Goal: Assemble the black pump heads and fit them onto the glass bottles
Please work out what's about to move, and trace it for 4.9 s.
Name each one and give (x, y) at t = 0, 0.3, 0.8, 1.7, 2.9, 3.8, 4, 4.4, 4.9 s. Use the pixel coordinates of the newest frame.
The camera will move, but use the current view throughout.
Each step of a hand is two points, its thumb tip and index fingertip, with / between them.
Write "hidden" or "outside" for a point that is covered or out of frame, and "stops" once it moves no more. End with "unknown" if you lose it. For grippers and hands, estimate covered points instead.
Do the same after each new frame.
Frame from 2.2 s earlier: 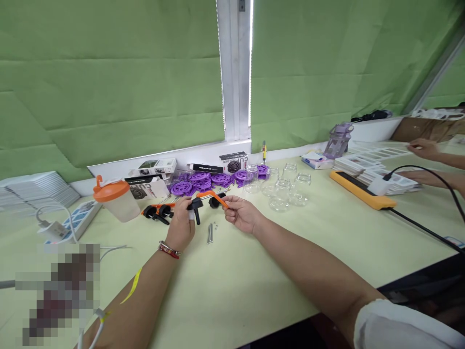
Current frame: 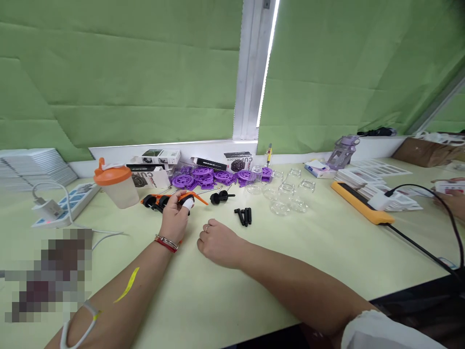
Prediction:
black pump head with metal rod: (187, 200) (184, 199) (188, 200) (214, 214) (210, 208) (197, 207) stops
bent orange bracket: (193, 195) (190, 193) (195, 195) (214, 210) (212, 198) (194, 201) stops
long silver screw: (204, 225) (202, 223) (198, 219) (217, 206) hidden hidden hidden hidden hidden
black plastic nozzle tube: (249, 215) (249, 215) (249, 215) (249, 215) (249, 215) (249, 215) (250, 215) (254, 213) (226, 215)
left hand: (192, 200)/(188, 191) (189, 200)/(184, 191) (194, 202)/(189, 189) (217, 222)/(221, 203) (211, 209)/(203, 205) (209, 204)/(204, 207) stops
right hand: (208, 244)/(209, 248) (208, 245)/(207, 250) (205, 234)/(197, 237) (222, 206)/(217, 208) (215, 218)/(213, 214) (247, 204)/(251, 205) (249, 209)/(253, 209) (253, 212)/(255, 209) (226, 217)/(227, 218)

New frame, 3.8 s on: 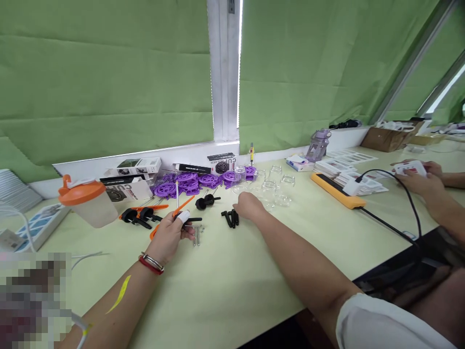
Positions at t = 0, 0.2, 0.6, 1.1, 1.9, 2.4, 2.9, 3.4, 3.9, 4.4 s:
black pump head with metal rod: (179, 216) (179, 217) (177, 217) (180, 217) (180, 218) (179, 220) (179, 210) (179, 205) (184, 204) (185, 205)
bent orange bracket: (177, 210) (176, 212) (175, 211) (176, 212) (177, 212) (177, 212) (184, 203) (185, 202) (181, 204) hidden
black plastic nozzle tube: (236, 217) (236, 217) (240, 214) (210, 220) (203, 222) (201, 224) (193, 226) (198, 228) (201, 233) (202, 235)
left hand: (192, 212)/(188, 216) (190, 212)/(187, 215) (188, 211)/(186, 214) (189, 212)/(186, 215) (195, 221)/(188, 215) (194, 227)/(187, 216) (184, 215)/(181, 202) (192, 228)/(178, 200) (206, 240)/(179, 194) (209, 242)/(181, 195)
right hand: (233, 206)/(238, 206) (236, 211)/(241, 210) (241, 213)/(242, 209) (212, 222)/(213, 223) (207, 224)/(205, 224) (206, 225)/(202, 226) (196, 231)/(194, 231) (194, 226)/(195, 225) stops

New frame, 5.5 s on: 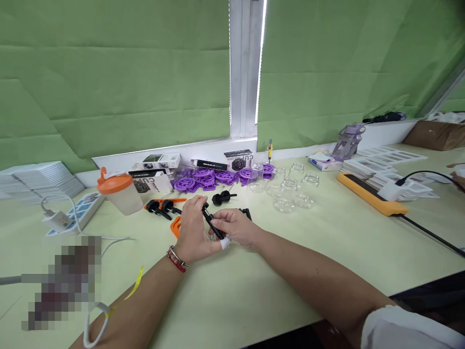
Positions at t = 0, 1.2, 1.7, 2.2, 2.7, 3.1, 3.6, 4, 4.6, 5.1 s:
black pump head with metal rod: (205, 207) (203, 206) (196, 214) (207, 241) (207, 243) stops
bent orange bracket: hidden hidden (186, 230) (194, 250) stops
black plastic nozzle tube: (217, 231) (213, 227) (207, 227) (200, 226) (203, 231) (203, 231) (204, 232) (205, 234) stops
small silver nut: hidden hidden (219, 223) (219, 222) (219, 221) (219, 220) (210, 227) hidden hidden hidden
left hand: (223, 233)/(209, 197) (222, 233)/(207, 195) (193, 211)/(198, 195) (202, 212)/(218, 220) (208, 219)/(220, 225) (208, 222)/(219, 226) (207, 221)/(198, 235) (210, 223)/(200, 237) stops
right hand: (210, 221)/(211, 223) (218, 212)/(224, 210) (221, 223)/(217, 221) (218, 227)/(215, 227) (218, 226)/(220, 230) (222, 220)/(220, 222) (213, 231)/(210, 227) (210, 236)/(211, 234) (209, 239)/(212, 235) (207, 242)/(212, 234)

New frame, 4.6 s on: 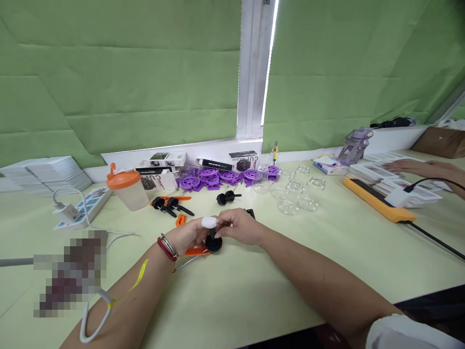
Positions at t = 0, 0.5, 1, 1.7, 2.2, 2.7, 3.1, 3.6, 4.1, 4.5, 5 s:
black plastic nozzle tube: (211, 234) (212, 234) (211, 233) (211, 232) (210, 230) (210, 230) (210, 230) (210, 230) (210, 229) (209, 228) (206, 223)
left hand: (216, 223)/(210, 232) (216, 223)/(208, 234) (216, 221)/(208, 233) (214, 220)/(207, 232) (215, 217)/(204, 234) (215, 217)/(204, 235) (215, 216)/(205, 235) (215, 216)/(205, 235) (215, 217)/(206, 235) (213, 215)/(206, 237) (203, 204)/(217, 223)
right hand: (215, 237)/(218, 233) (213, 240)/(217, 232) (212, 241)/(218, 234) (214, 241)/(219, 232) (215, 241)/(219, 231) (215, 241)/(221, 231) (215, 240)/(220, 231) (215, 240)/(219, 231) (215, 240)/(218, 231) (213, 239)/(216, 229) (214, 226)/(218, 218)

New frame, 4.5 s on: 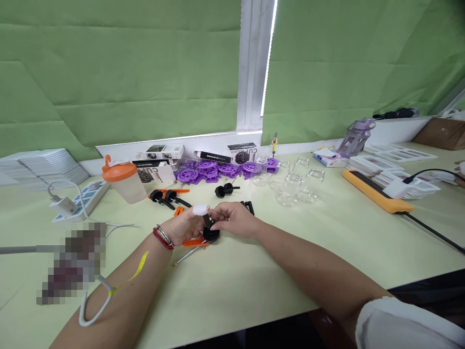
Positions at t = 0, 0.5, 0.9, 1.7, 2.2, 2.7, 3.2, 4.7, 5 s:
black pump head with metal rod: (211, 233) (208, 229) (192, 184) (188, 192) (180, 195) (183, 197) (187, 196) (191, 196) (191, 196)
bent orange bracket: (195, 242) (196, 240) (204, 194) (197, 187) (178, 188) (181, 190) (186, 191) hidden hidden
black plastic nozzle tube: (206, 220) (199, 213) hidden (198, 208) (198, 201) (201, 202) (206, 199) stops
black pump head with metal rod: (220, 191) (220, 191) (220, 191) (220, 191) (220, 191) (221, 192) (220, 192) (179, 193) (197, 202)
bent orange bracket: hidden hidden (192, 222) (192, 222) (192, 222) (192, 222) (192, 222) (209, 190) (224, 177)
left hand: (210, 207)/(203, 228) (200, 196)/(214, 215) (162, 188)/(191, 176) (191, 191)/(192, 187) (183, 193)/(177, 193) (185, 194)/(176, 191) (188, 192)/(182, 190) (182, 191)/(179, 183) (202, 201)/(199, 188)
right hand: (211, 231)/(213, 221) (211, 218)/(216, 210) (216, 201)/(218, 213) (231, 186)/(229, 192) (233, 193)/(228, 188) (232, 199)/(226, 201) (233, 197)/(226, 198) (226, 196)/(230, 193) (238, 186)/(242, 180)

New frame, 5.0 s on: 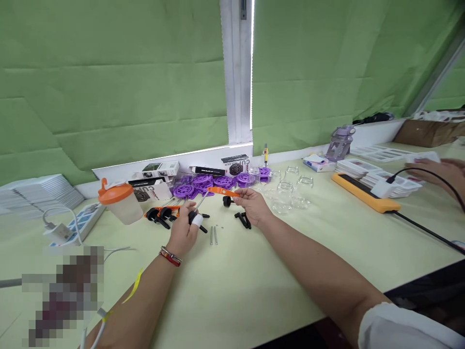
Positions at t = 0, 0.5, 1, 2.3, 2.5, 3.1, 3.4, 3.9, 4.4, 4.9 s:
black pump head with metal rod: (193, 218) (201, 223) (199, 222) (193, 217) (191, 217) (214, 233) (216, 237) (219, 242) (217, 239) (213, 237)
bent orange bracket: (219, 191) (218, 193) (210, 205) (190, 208) (189, 208) (216, 224) (215, 231) (221, 235) (224, 231) (209, 233)
long silver screw: (211, 236) (211, 236) (211, 236) (211, 232) (210, 232) (212, 220) (212, 225) (212, 230) (215, 225) hidden
left hand: (198, 217)/(195, 204) (205, 224)/(205, 208) (209, 224)/(197, 203) (200, 215)/(194, 204) (200, 214)/(193, 204) (223, 235)/(219, 221) (227, 242)/(225, 224) (229, 251)/(226, 236) (228, 249)/(227, 235) (226, 240)/(225, 224)
right hand: (232, 199)/(237, 193) (230, 199)/(234, 201) (225, 209)/(228, 209) (218, 246)/(219, 251) (215, 246)/(217, 251) (220, 212)/(217, 212) (217, 220)/(212, 222) (216, 224)/(211, 224) (216, 221)/(214, 220) (210, 229)/(206, 237)

